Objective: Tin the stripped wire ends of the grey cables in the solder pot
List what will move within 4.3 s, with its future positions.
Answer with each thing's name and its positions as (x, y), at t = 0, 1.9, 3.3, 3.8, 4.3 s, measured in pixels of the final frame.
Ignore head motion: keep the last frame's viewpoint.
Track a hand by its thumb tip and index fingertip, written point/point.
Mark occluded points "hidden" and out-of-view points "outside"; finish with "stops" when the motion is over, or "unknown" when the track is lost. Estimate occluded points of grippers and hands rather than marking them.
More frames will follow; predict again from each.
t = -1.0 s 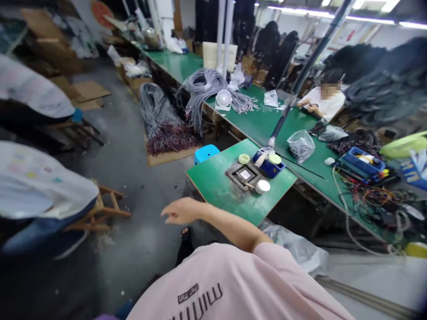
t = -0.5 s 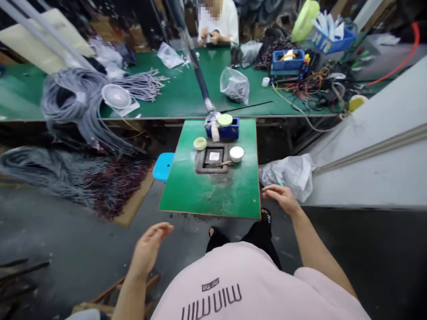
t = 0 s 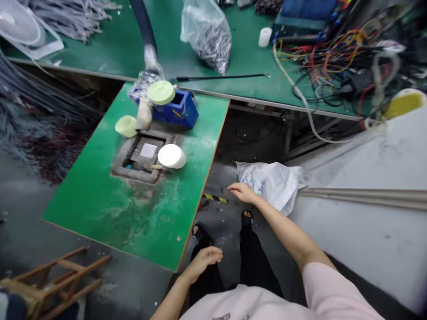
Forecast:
left hand: (222, 256)/(222, 254) (197, 188)/(199, 183) (197, 190)/(198, 184) (206, 218)/(206, 218) (72, 296)/(73, 295)
right hand: (232, 191)/(226, 193) (200, 193)/(200, 196) (198, 191)/(199, 194) (230, 235)/(233, 240) (83, 294)/(103, 294)

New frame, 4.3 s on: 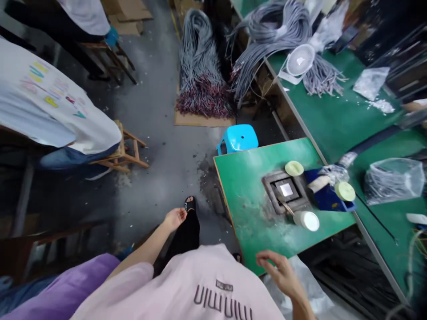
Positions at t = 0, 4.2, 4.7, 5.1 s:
left hand: (182, 206)/(185, 207) (229, 36)/(228, 39) (254, 32)/(254, 27) (256, 20)/(257, 17)

